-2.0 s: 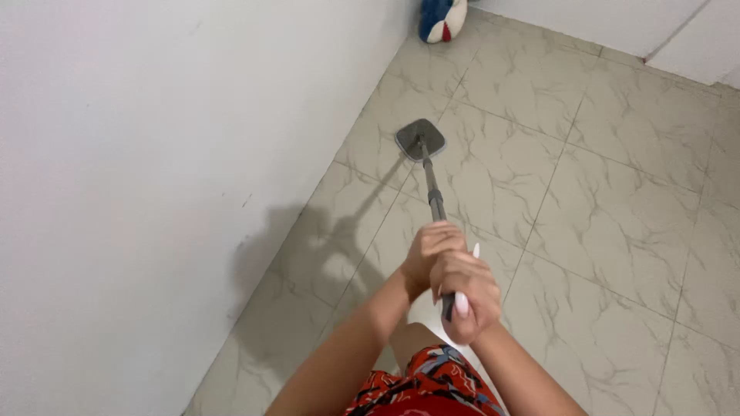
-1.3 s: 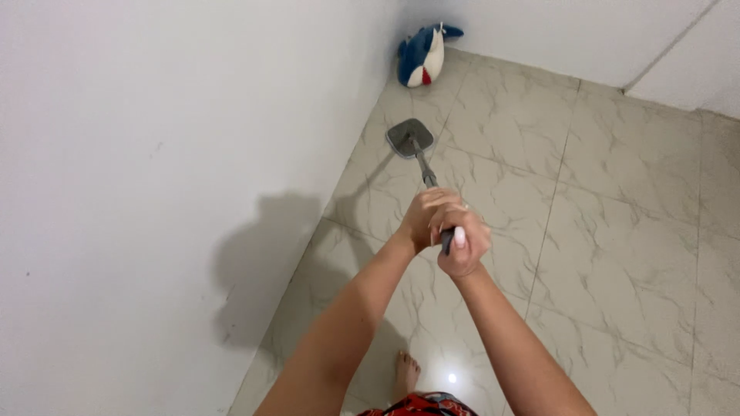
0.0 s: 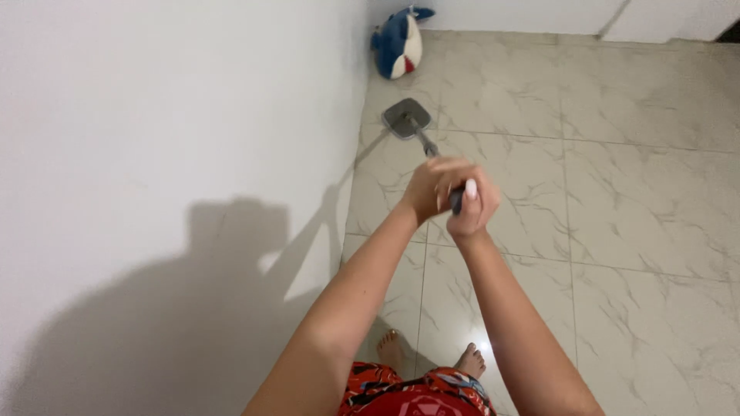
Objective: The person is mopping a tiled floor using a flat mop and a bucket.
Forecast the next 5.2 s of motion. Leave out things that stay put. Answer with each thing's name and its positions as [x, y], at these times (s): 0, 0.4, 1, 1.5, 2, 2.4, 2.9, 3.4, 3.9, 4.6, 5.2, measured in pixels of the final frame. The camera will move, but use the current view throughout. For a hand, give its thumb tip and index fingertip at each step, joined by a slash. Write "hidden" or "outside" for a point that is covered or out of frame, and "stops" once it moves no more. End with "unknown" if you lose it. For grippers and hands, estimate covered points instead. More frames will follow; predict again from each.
gray flat mop: [430, 149] [425, 211] [436, 205] [446, 254] [419, 186] [431, 206] [437, 209] [384, 163] [377, 162] [393, 103] [396, 113]
left hand: [466, 187]/[460, 184] [483, 280]/[474, 272] [474, 260]/[465, 257] [525, 351]/[512, 335] [455, 235]/[446, 233] [467, 243]/[450, 239] [471, 258]/[449, 269] [384, 213]/[379, 220] [401, 220]/[385, 227] [389, 160]/[387, 159] [388, 170]/[386, 155]
right hand: [473, 184]/[454, 185] [488, 313]/[464, 305] [473, 284]/[454, 275] [548, 409]/[514, 381] [453, 253]/[434, 242] [450, 256]/[440, 267] [415, 287]/[413, 309] [346, 234]/[349, 237] [363, 251]/[362, 254] [357, 176]/[361, 175] [362, 182]/[360, 175]

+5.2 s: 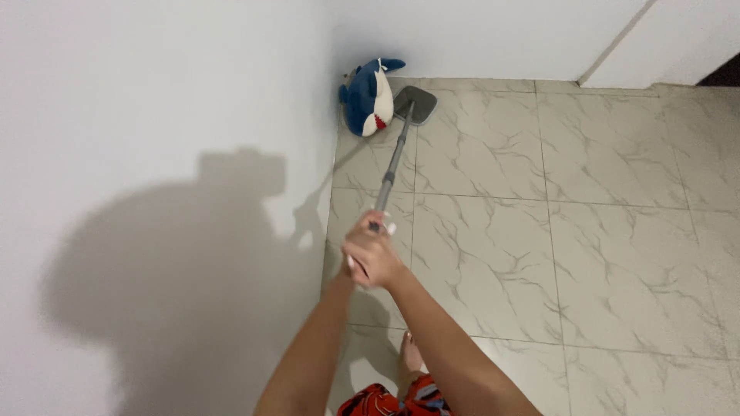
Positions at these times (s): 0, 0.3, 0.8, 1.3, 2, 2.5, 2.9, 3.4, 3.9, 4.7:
gray flat mop: [388, 178] [403, 204] [453, 316] [443, 272] [581, 398] outside outside outside outside outside
left hand: [382, 239]/[379, 220] [418, 264]/[416, 255] [481, 341]/[459, 342] [445, 317]/[442, 306] outside/[561, 413] outside outside outside outside outside
right hand: [353, 263]/[351, 255] [407, 298]/[405, 294] outside [420, 358]/[414, 342] outside outside outside outside outside outside

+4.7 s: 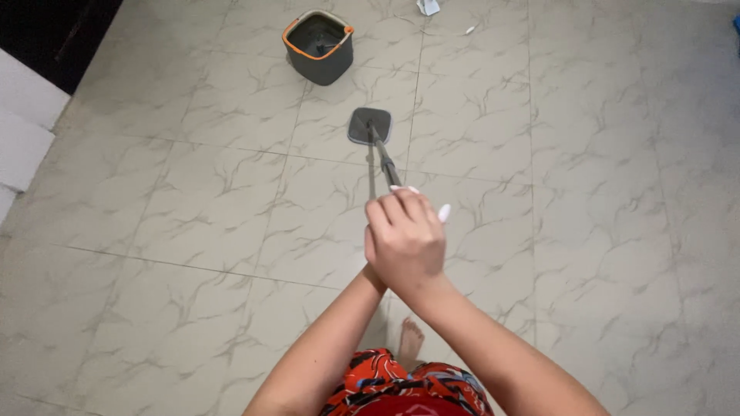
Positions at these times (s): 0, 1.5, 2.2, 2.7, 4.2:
gray flat mop: [387, 165] [406, 86] [432, 67] [428, 33] outside
left hand: [424, 216]/[419, 192] [398, 146]/[410, 136] [435, 130]/[438, 116] [448, 95]/[442, 83] [498, 28]/[501, 21]
right hand: [375, 221]/[373, 208] [385, 137]/[382, 129] [449, 111]/[440, 105] [439, 80]/[435, 76] outside

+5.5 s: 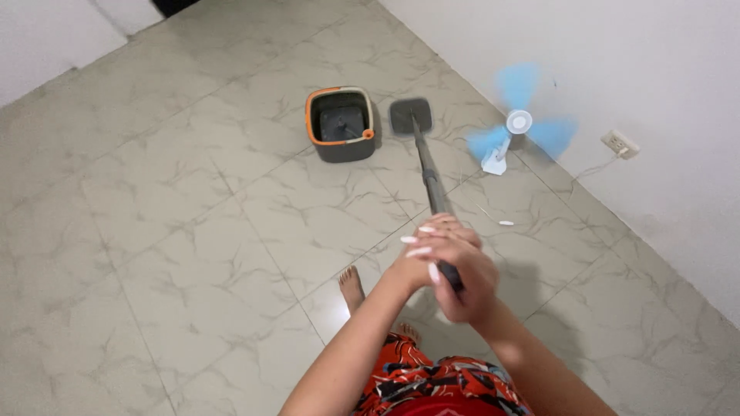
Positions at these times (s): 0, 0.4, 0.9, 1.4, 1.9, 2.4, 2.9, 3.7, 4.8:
gray flat mop: [430, 177] [448, 251] [461, 315] outside outside outside outside outside [355, 410]
left hand: [469, 265]/[473, 254] [483, 313]/[483, 304] [482, 378]/[482, 365] outside outside outside outside outside outside
right hand: [437, 263]/[425, 252] [466, 337]/[452, 339] outside outside outside outside outside outside outside

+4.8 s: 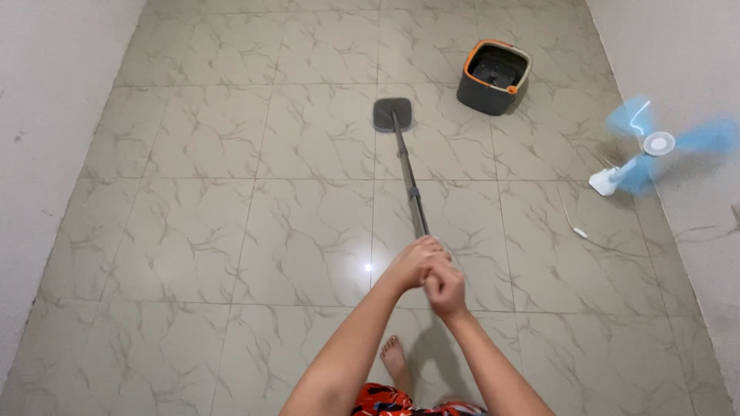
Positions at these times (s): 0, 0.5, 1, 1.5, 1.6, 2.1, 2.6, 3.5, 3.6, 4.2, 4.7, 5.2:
gray flat mop: [413, 193] [410, 187] [403, 90] [410, 38] [414, 22] [397, 2] outside outside outside outside outside outside
left hand: [442, 276]/[442, 269] [453, 271]/[455, 257] [422, 146]/[424, 139] [431, 93]/[432, 88] [439, 75]/[439, 72] [422, 56]/[420, 50] outside [385, 5]/[384, 1] outside outside outside outside
right hand: [434, 277]/[427, 282] [458, 257]/[445, 264] [410, 136]/[401, 137] [416, 89]/[411, 94] [424, 70]/[417, 75] [402, 31]/[398, 38] outside outside outside outside outside outside

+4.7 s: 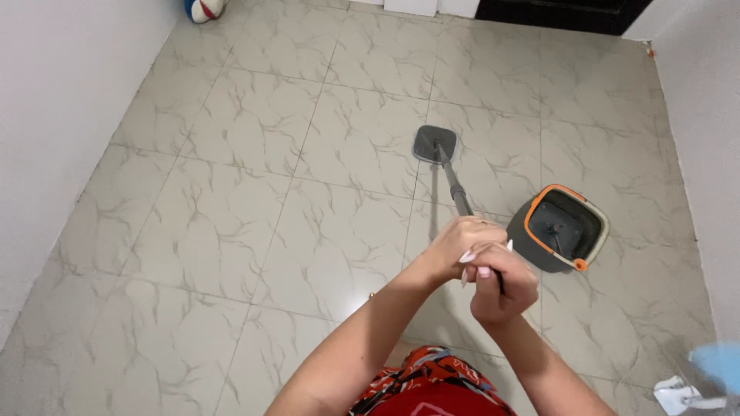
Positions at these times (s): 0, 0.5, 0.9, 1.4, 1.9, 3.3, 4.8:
gray flat mop: [457, 192] [438, 162] [424, 150] [429, 151] [438, 188] [424, 206] [411, 192]
left hand: [495, 268]/[487, 249] [461, 233]/[454, 225] [459, 229]/[448, 219] [444, 223]/[429, 225] [451, 257]/[439, 260] [458, 283]/[457, 278] [432, 257]/[424, 254]
right hand: [483, 259]/[472, 258] [441, 225]/[433, 227] [438, 220]/[421, 215] [410, 230]/[403, 227] [410, 259]/[400, 264] [451, 279]/[434, 268] [402, 269]/[389, 264]

